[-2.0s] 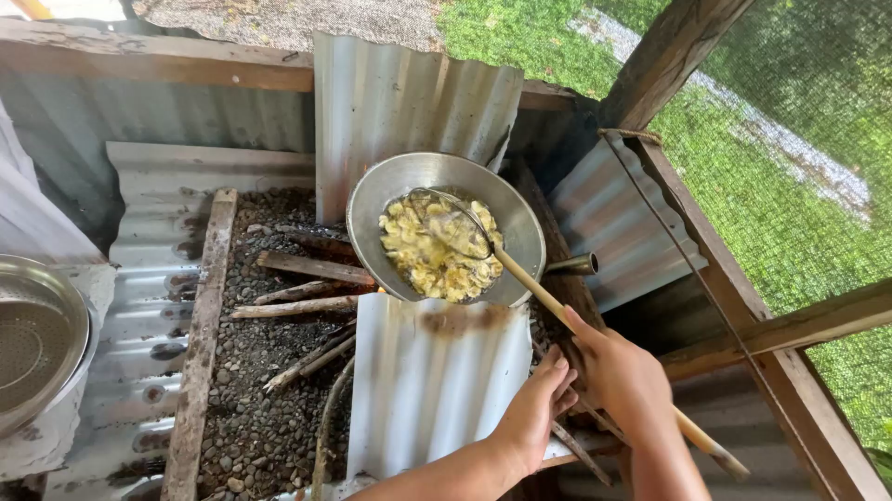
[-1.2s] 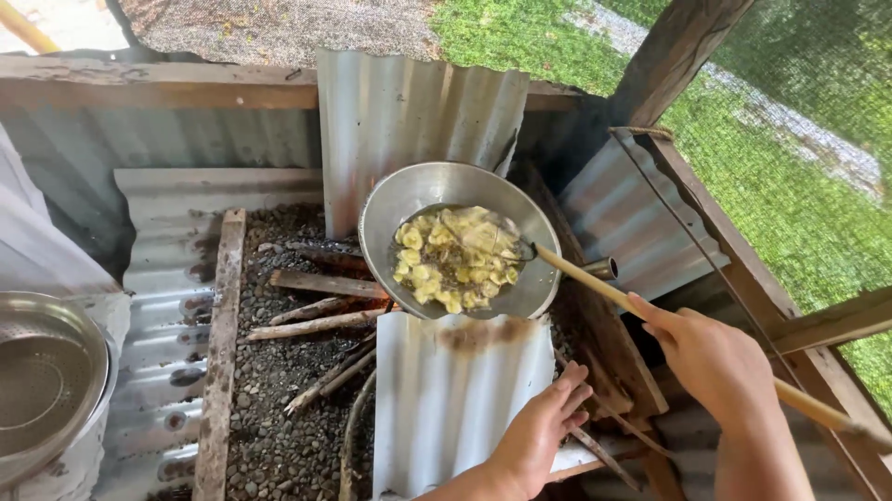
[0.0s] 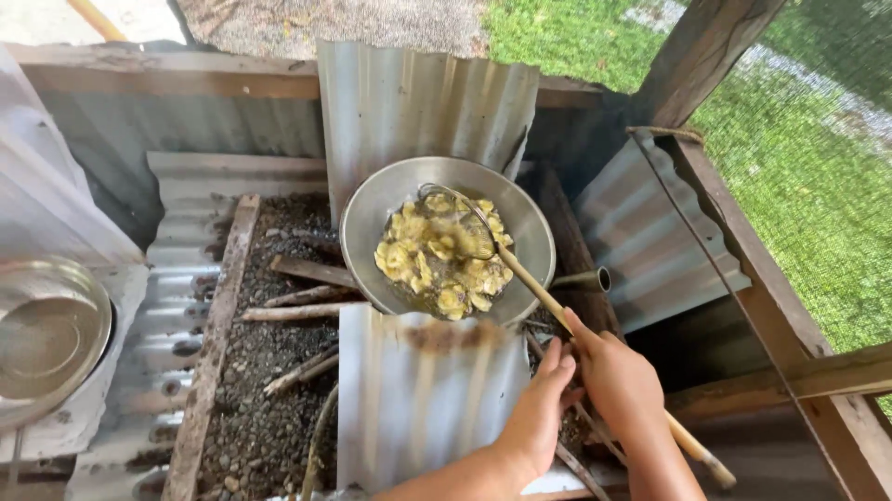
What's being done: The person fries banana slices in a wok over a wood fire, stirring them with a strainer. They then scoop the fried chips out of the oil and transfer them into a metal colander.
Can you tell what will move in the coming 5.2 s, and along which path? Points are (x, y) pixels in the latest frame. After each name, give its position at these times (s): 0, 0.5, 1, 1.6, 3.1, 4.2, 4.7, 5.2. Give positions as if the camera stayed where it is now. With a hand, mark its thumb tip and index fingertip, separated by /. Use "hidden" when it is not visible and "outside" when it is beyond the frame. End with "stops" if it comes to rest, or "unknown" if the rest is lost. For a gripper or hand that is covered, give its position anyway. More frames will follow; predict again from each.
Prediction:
wire strainer with wooden handle: (527, 280) (561, 258) (535, 256) (524, 298) (512, 278) (553, 319) (588, 303) (604, 286)
banana slices: (443, 255) (448, 252) (443, 254) (451, 257) (448, 255) (447, 254) (473, 258) (473, 258)
pale firewood stick: (293, 313) (293, 313) (293, 313) (293, 313) (293, 313) (293, 313) (293, 313) (341, 301)
left hand: (567, 358)/(561, 340) (570, 361)/(560, 346) (553, 360)/(548, 343) (561, 382)/(563, 361) (539, 369)/(539, 348) (629, 457)/(626, 409) (290, 342)/(294, 331) (331, 318)/(338, 296)
right hand: (582, 355)/(570, 315) (608, 345)/(601, 310) (572, 319)/(567, 288) (584, 372)/(572, 332) (560, 343)/(548, 305) (639, 386)/(622, 347) (637, 412)/(642, 381) (653, 410)/(655, 378)

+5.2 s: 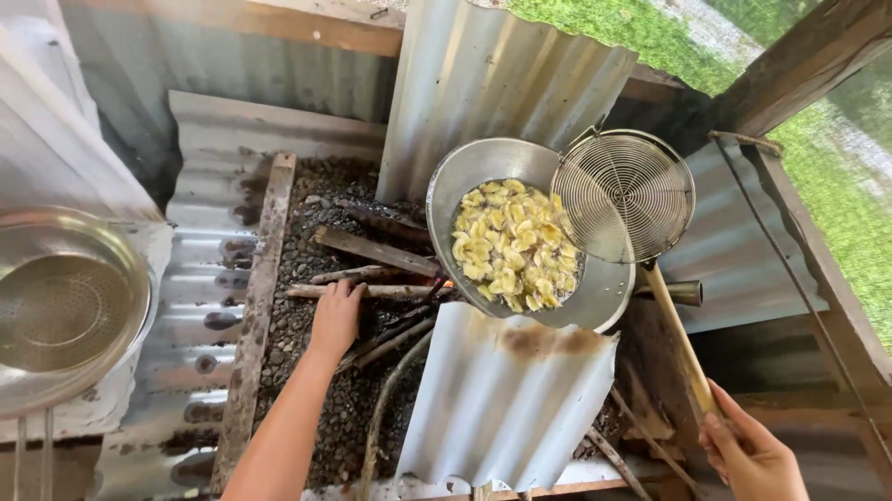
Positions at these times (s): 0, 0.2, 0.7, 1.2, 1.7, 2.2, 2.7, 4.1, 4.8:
wire strainer with wooden handle: (659, 289) (650, 290) (638, 285) (635, 289) (656, 295) (644, 298) (643, 289) (637, 287) (635, 288)
pale firewood stick: (365, 291) (362, 296) (341, 291) stops
charred firewood log: (383, 223) (383, 223) (383, 223) (383, 223) (383, 223) (383, 223) (383, 223) (338, 223) (324, 224)
dark split-ended firewood stick: (382, 338) (382, 338) (378, 331) (350, 341) stops
left hand: (352, 308)/(360, 284) (349, 305)/(360, 286) (352, 359)/(347, 345) (342, 324)/(341, 307) (342, 262)/(364, 241) (334, 284)/(333, 263) (329, 286)/(338, 268) (318, 225)/(332, 221) (294, 225)/(311, 220)
right hand: (712, 423)/(710, 389) (702, 421)/(703, 388) (690, 412)/(696, 379) (694, 416)/(701, 386) (726, 439)/(738, 403) (717, 433)/(727, 394) (713, 428)/(725, 390) stops

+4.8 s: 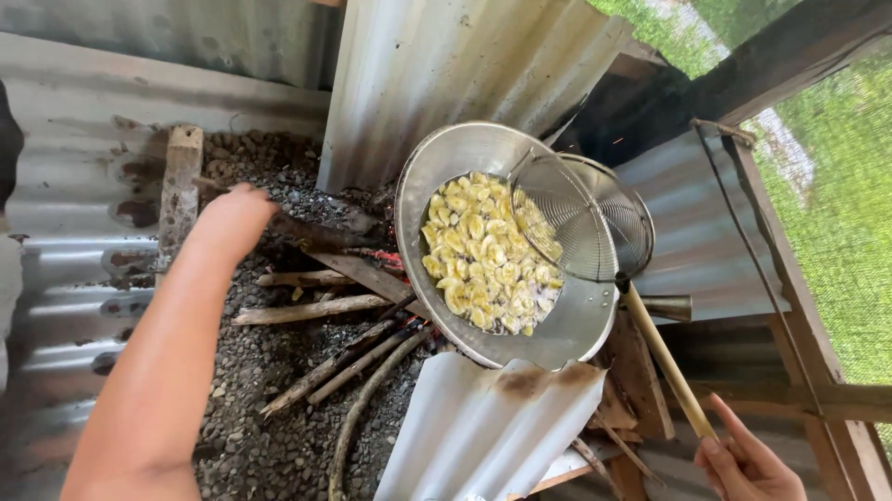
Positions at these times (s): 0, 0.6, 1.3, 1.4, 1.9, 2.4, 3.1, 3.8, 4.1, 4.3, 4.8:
wire strainer with wooden handle: (637, 308) (633, 305) (631, 309) (624, 310) (627, 310) (629, 315) (604, 310) (607, 327) (599, 344) (614, 328) (623, 327)
flat firewood plank: (365, 276) (365, 276) (371, 280) (368, 285) (358, 300) (344, 317) (358, 308) (368, 301) (353, 315) stops
charred firewood log: (307, 231) (330, 229) (359, 244) stops
long curved branch: (360, 404) (360, 404) (360, 404) (360, 404) (360, 404) (360, 404) (360, 404) (360, 404) (360, 404) (360, 404) (357, 425)
left hand: (252, 221)/(272, 213) (266, 219)/(296, 206) (328, 280)/(344, 251) (322, 283)/(347, 257) (302, 318)/(318, 282) (282, 361)/(283, 325) (301, 339)/(314, 303) (328, 332)/(325, 289) (303, 416)/(284, 390) (310, 438)/(295, 415) (347, 439)/(340, 437)
right hand: (710, 445)/(718, 407) (706, 443)/(715, 403) (702, 451)/(710, 410) (699, 447)/(705, 406) (703, 445)/(710, 404) (706, 444)/(713, 404) (680, 438)/(686, 396) (689, 452)/(688, 417) (690, 455)/(686, 421) (695, 432)/(694, 401) (700, 430)/(698, 396)

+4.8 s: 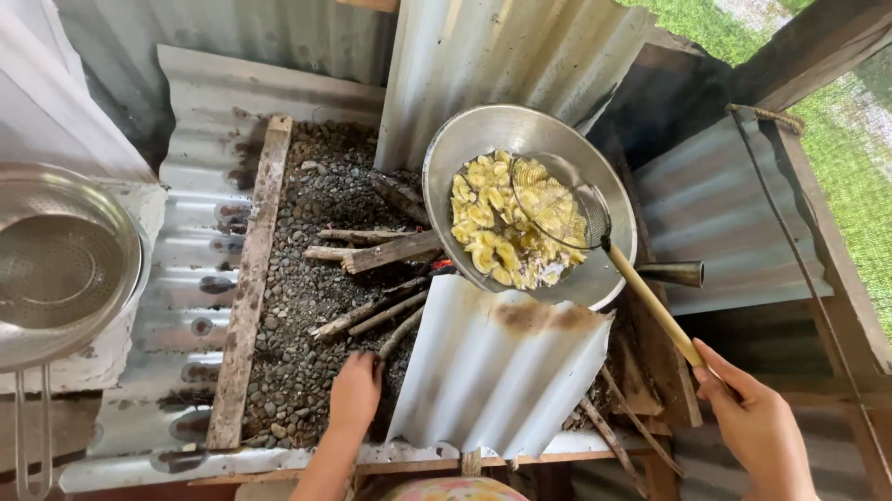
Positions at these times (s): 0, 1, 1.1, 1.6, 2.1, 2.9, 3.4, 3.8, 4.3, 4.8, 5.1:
wire strainer with wooden handle: (629, 274) (619, 279) (628, 274) (620, 292) (599, 290) (622, 295) (667, 260) (661, 245) (675, 261) (638, 256) (610, 289)
dark split-ended firewood stick: (362, 313) (382, 300) (390, 295) (406, 288) (389, 301) stops
long curved branch: (387, 348) (374, 370) (374, 370) (374, 370) (373, 367) (375, 369) (389, 403) stops
left hand: (379, 363)/(374, 362) (345, 322)/(350, 304) (355, 317)/(363, 299) (398, 293)/(396, 272) (369, 396)/(354, 385) (379, 367)/(366, 363) (355, 400)/(356, 375) (629, 396)/(637, 388) (650, 374)/(660, 372) (657, 366)/(645, 335) (648, 375)/(649, 349)
right hand: (696, 369)/(701, 342) (689, 375)/(694, 348) (696, 377)/(699, 350) (694, 398)/(699, 367) (683, 375)/(677, 343) (698, 381)/(695, 350) (715, 348)/(715, 321) (700, 324)/(695, 295) (706, 342)/(701, 312) (662, 321)/(662, 293) (664, 377)/(657, 338)

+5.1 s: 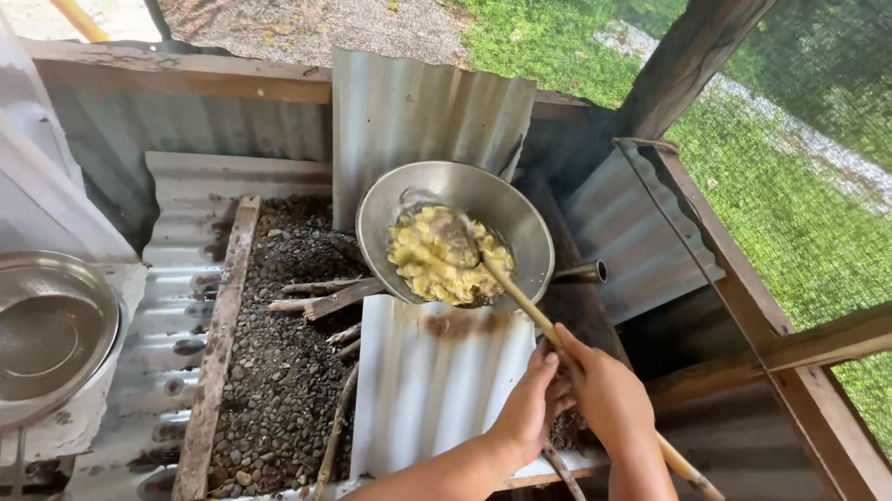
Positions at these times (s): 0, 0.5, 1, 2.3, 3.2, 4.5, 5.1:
wire strainer with wooden handle: (511, 289) (544, 288) (537, 277) (573, 272) (517, 304) (537, 278) (526, 302)
left hand: (552, 357)/(560, 339) (575, 370)/(594, 368) (564, 367)/(565, 346) (564, 359)/(582, 359) (554, 357)/(580, 362) (567, 359)/(566, 340) (565, 357)/(591, 366)
right hand: (565, 356)/(559, 325) (610, 369)/(598, 330) (587, 333)/(580, 307) (611, 339)/(608, 315) (576, 363)/(565, 332) (569, 327)/(565, 301) (588, 375)/(575, 343)

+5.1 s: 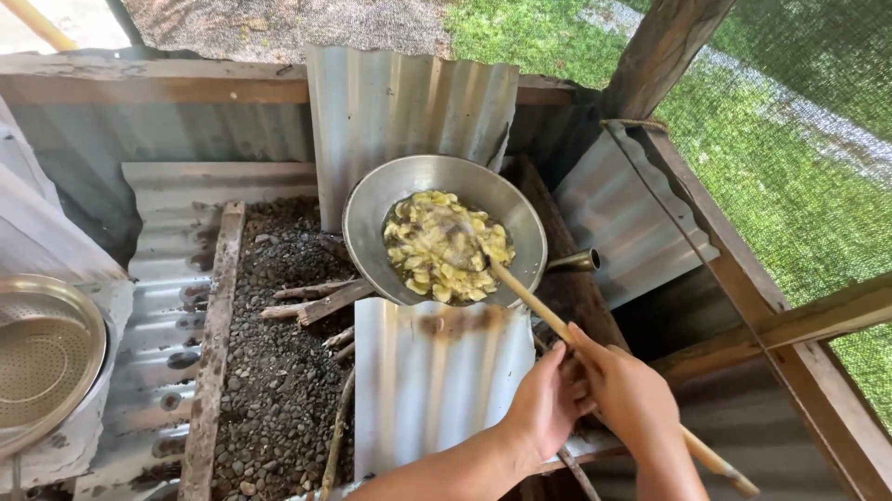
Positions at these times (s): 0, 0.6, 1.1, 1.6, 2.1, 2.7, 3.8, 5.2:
wire strainer with wooden handle: (520, 291) (534, 279) (519, 275) (545, 289) (566, 260) (521, 265) (552, 303) (524, 286)
left hand: (561, 344)/(588, 352) (565, 350)/(586, 352) (540, 340)/(559, 341) (551, 360)/(570, 360) (560, 369)/(553, 357) (534, 360)/(548, 346) (558, 350)/(582, 348) (575, 384)/(577, 366)
right hand: (585, 360)/(571, 329) (585, 332)/(579, 311) (560, 323)/(558, 300) (616, 368)/(602, 332) (608, 328)/(601, 303) (556, 310)/(551, 287) (639, 355)/(620, 323) (597, 355)/(578, 319)

